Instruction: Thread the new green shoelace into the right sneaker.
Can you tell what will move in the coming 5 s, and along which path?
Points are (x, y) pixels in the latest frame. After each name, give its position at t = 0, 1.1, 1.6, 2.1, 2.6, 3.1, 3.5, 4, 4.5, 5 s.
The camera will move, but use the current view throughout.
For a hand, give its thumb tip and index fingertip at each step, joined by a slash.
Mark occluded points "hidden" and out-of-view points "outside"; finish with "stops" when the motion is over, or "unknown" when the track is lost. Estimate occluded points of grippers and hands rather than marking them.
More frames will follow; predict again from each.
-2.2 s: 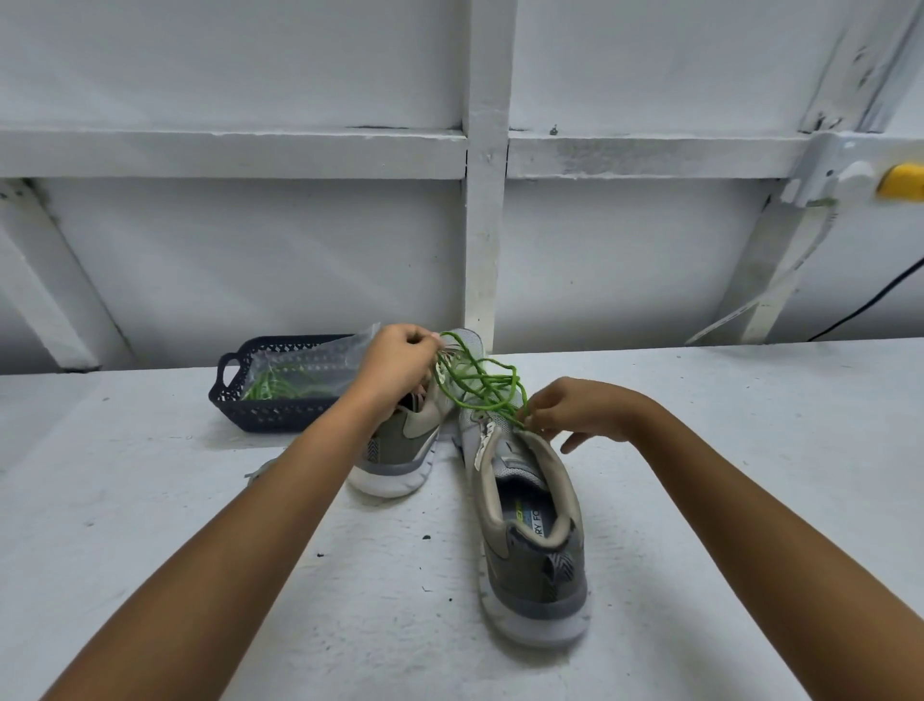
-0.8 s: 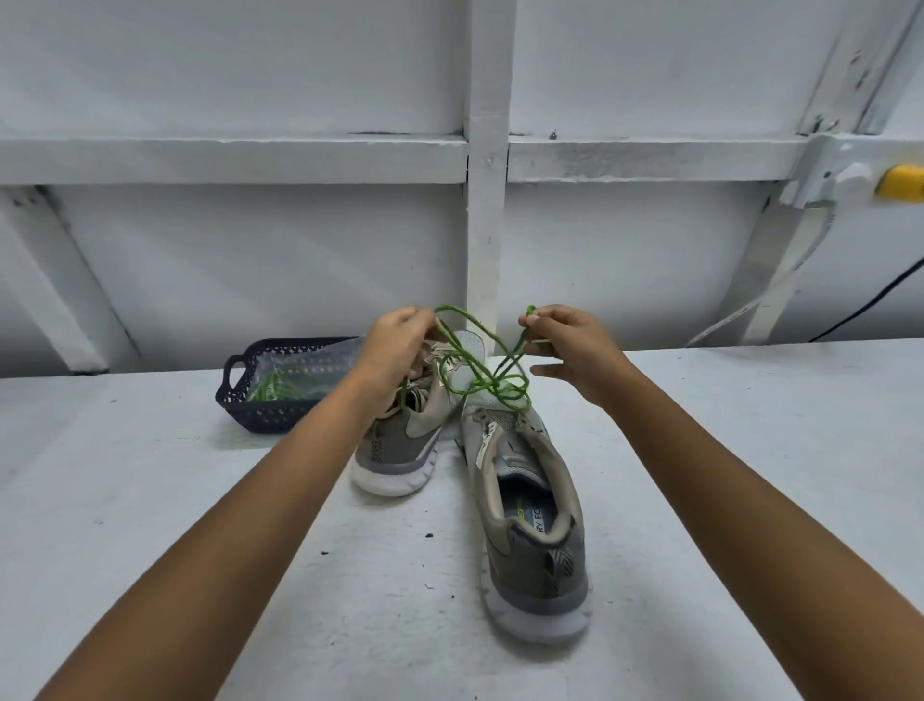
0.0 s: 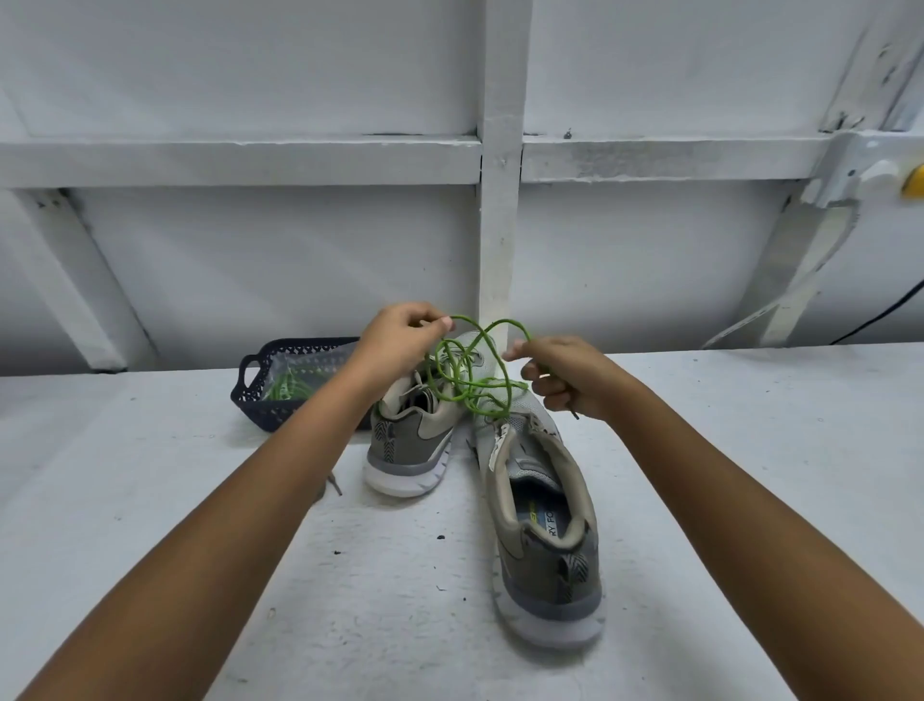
green shoelace: (469, 376) (459, 375) (477, 364) (483, 374) (504, 381) (512, 382) (501, 387) stops
gray sneaker: (540, 517) (540, 517) (540, 517) (540, 517) (540, 517) (546, 533) (548, 549) stops
left hand: (449, 314)/(454, 326) (436, 304)/(452, 304) (468, 344)/(464, 362) (469, 372)/(478, 391) (473, 409)/(482, 431) (466, 432)/(482, 443) (473, 434)/(481, 448) (470, 417)/(469, 419) (471, 417)/(472, 419) (479, 429)/(478, 434)
right hand: (512, 350)/(507, 359) (478, 389)/(461, 401) (492, 360)/(489, 387) (538, 374)/(530, 355) (583, 421)/(570, 433) (589, 431)/(576, 428) (581, 457)/(559, 452) (554, 421)/(547, 423) (552, 429)/(543, 426) (554, 430)/(545, 431)

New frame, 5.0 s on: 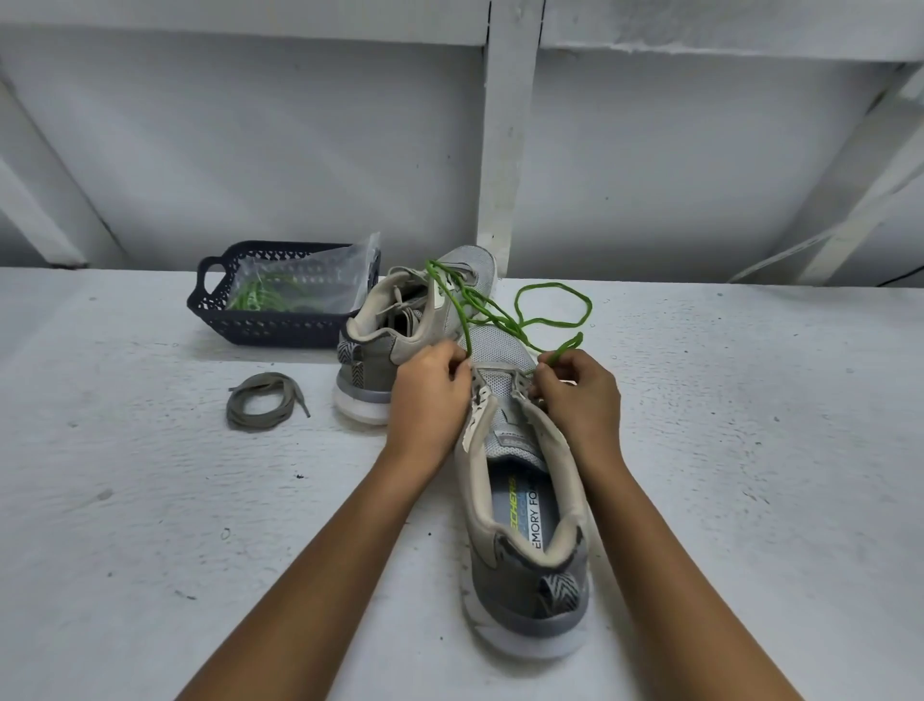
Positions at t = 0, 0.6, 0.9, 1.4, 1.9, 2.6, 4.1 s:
left hand: (463, 357)/(461, 362) (519, 364)/(475, 409) (464, 372)/(466, 398) (442, 376)/(463, 401) (440, 381)/(472, 395) (440, 383)/(477, 399) (449, 388)/(454, 397)
right hand: (547, 364)/(536, 363) (513, 359)/(522, 387) (514, 384)/(523, 393) (507, 398)/(521, 382) (514, 361)/(502, 361) (474, 371)/(477, 367) (524, 285)/(525, 307)

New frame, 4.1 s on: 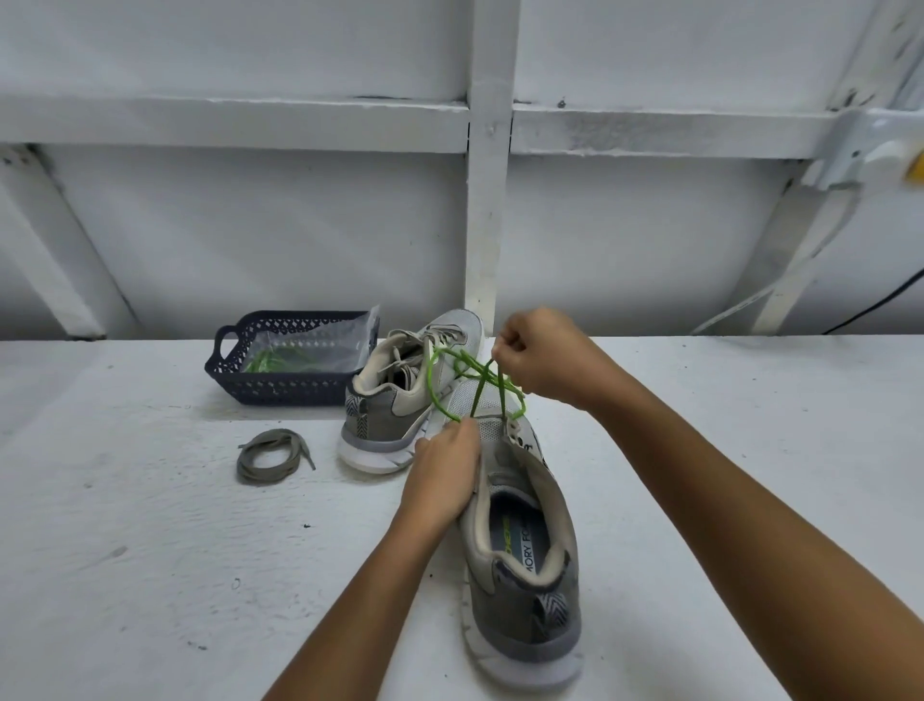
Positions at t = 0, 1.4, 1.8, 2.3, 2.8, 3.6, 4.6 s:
green shoelace: (481, 373) (481, 383) (476, 385) (479, 398) (470, 365) (489, 376) (460, 415)
left hand: (445, 435)/(450, 442) (466, 366)/(476, 350) (457, 360)/(475, 350) (466, 366)/(477, 341) (469, 374)/(477, 350) (537, 466)/(495, 446) (490, 387)/(502, 401)
right hand: (506, 342)/(509, 361) (483, 371)/(475, 362) (472, 366)/(469, 359) (471, 376)/(468, 370) (459, 395)/(457, 387) (494, 310)/(486, 327) (483, 428)/(476, 427)

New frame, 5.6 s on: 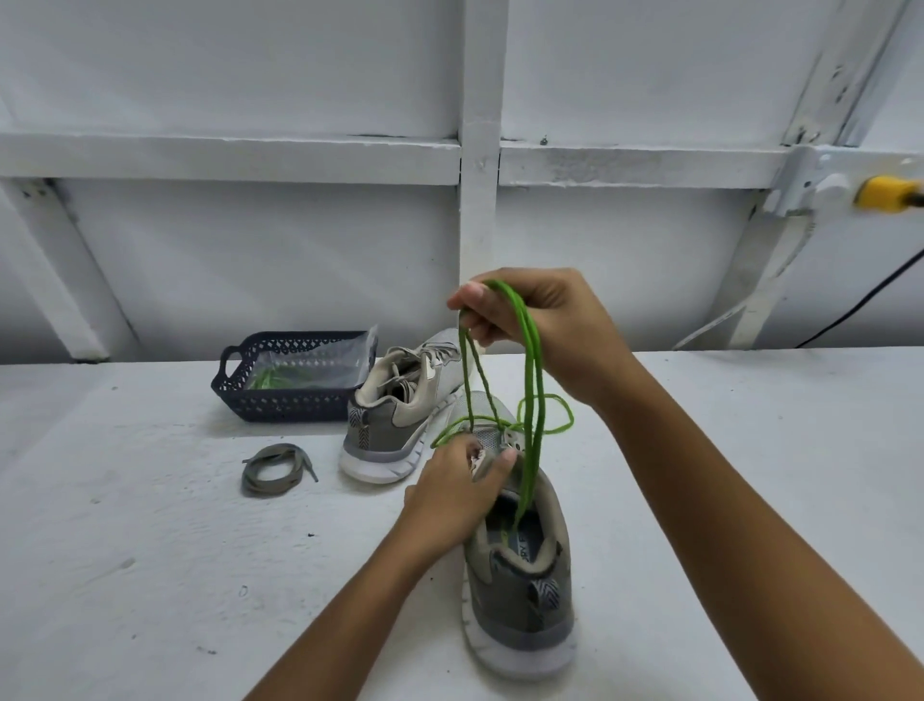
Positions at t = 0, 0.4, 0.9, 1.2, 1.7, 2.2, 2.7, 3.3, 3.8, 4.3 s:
green shoelace: (528, 379) (489, 429) (494, 446) (498, 417) (516, 437) (453, 460) (481, 451) (477, 443) (472, 441) (505, 427)
left hand: (509, 445)/(479, 431) (480, 383)/(488, 417) (513, 449)/(488, 407) (517, 467)/(485, 464) (507, 423)/(485, 398) (492, 435)/(504, 424) (492, 417)/(498, 410) (458, 308)/(453, 312) (442, 346)/(448, 300) (512, 485)/(491, 440)
right hand: (461, 294)/(447, 300) (482, 380)/(452, 345) (479, 411)/(470, 418) (461, 359)/(459, 368) (466, 376)/(445, 354) (474, 433)/(469, 428) (498, 445)/(479, 433) (491, 438)/(486, 443) (492, 436)/(484, 446) (493, 411)/(484, 414)

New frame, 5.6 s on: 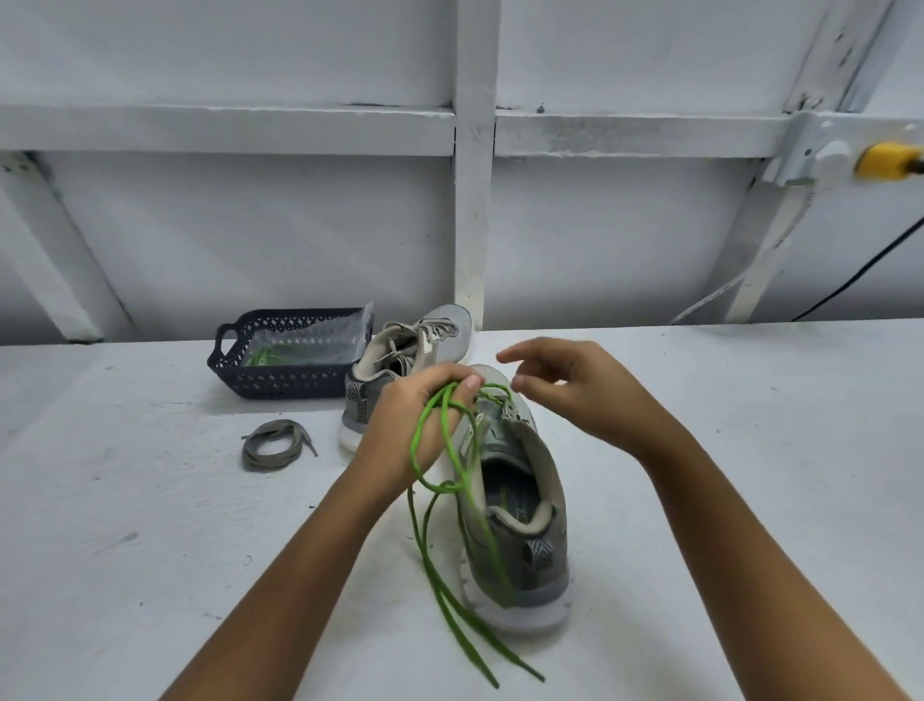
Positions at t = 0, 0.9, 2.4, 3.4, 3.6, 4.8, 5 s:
green shoelace: (445, 448) (487, 463) (455, 434) (470, 423) (468, 424) (469, 464) (467, 462)
left hand: (483, 375)/(488, 382) (517, 465)/(497, 416) (394, 216)/(406, 224) (483, 320)/(481, 314) (474, 304)/(470, 299) (501, 418)/(511, 418) (503, 416)/(511, 413)
right hand: (512, 378)/(492, 361) (492, 368)/(480, 372) (494, 330)/(468, 338) (536, 307)/(507, 332) (495, 339)/(478, 359) (524, 395)/(529, 405) (526, 397)/(529, 407)

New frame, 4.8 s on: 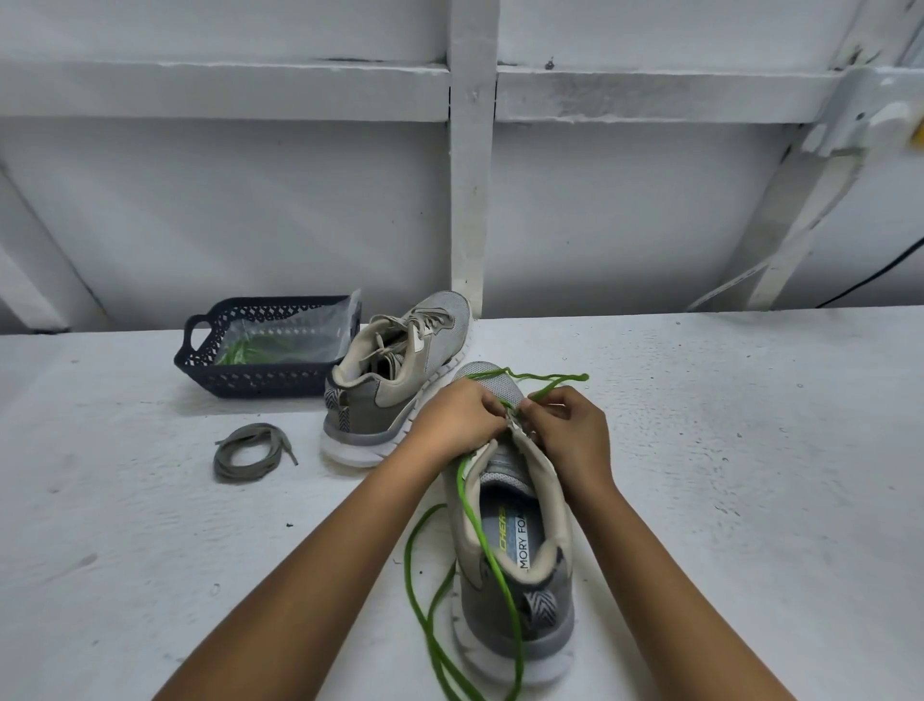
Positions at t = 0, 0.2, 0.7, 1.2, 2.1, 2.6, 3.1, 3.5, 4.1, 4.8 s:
green shoelace: (463, 474) (462, 472) (464, 476) (460, 456) (462, 469) (450, 466) (463, 469) (456, 474) (472, 488) (472, 512)
left hand: (500, 423)/(511, 423) (502, 421)/(510, 417) (500, 422)/(509, 430) (425, 357)/(428, 368) (491, 404)/(486, 411) (442, 419)/(431, 428) (499, 416)/(480, 419) (505, 403)/(477, 398) (500, 406)/(480, 421) (489, 429)/(480, 428)
right hand: (526, 399)/(531, 409) (528, 400)/(531, 412) (517, 410)/(517, 420) (547, 399)/(539, 404) (555, 402)/(550, 404) (547, 400)/(535, 407) (556, 396)/(553, 398) (535, 404)/(534, 401) (522, 398)/(524, 402) (525, 404)/(532, 407)

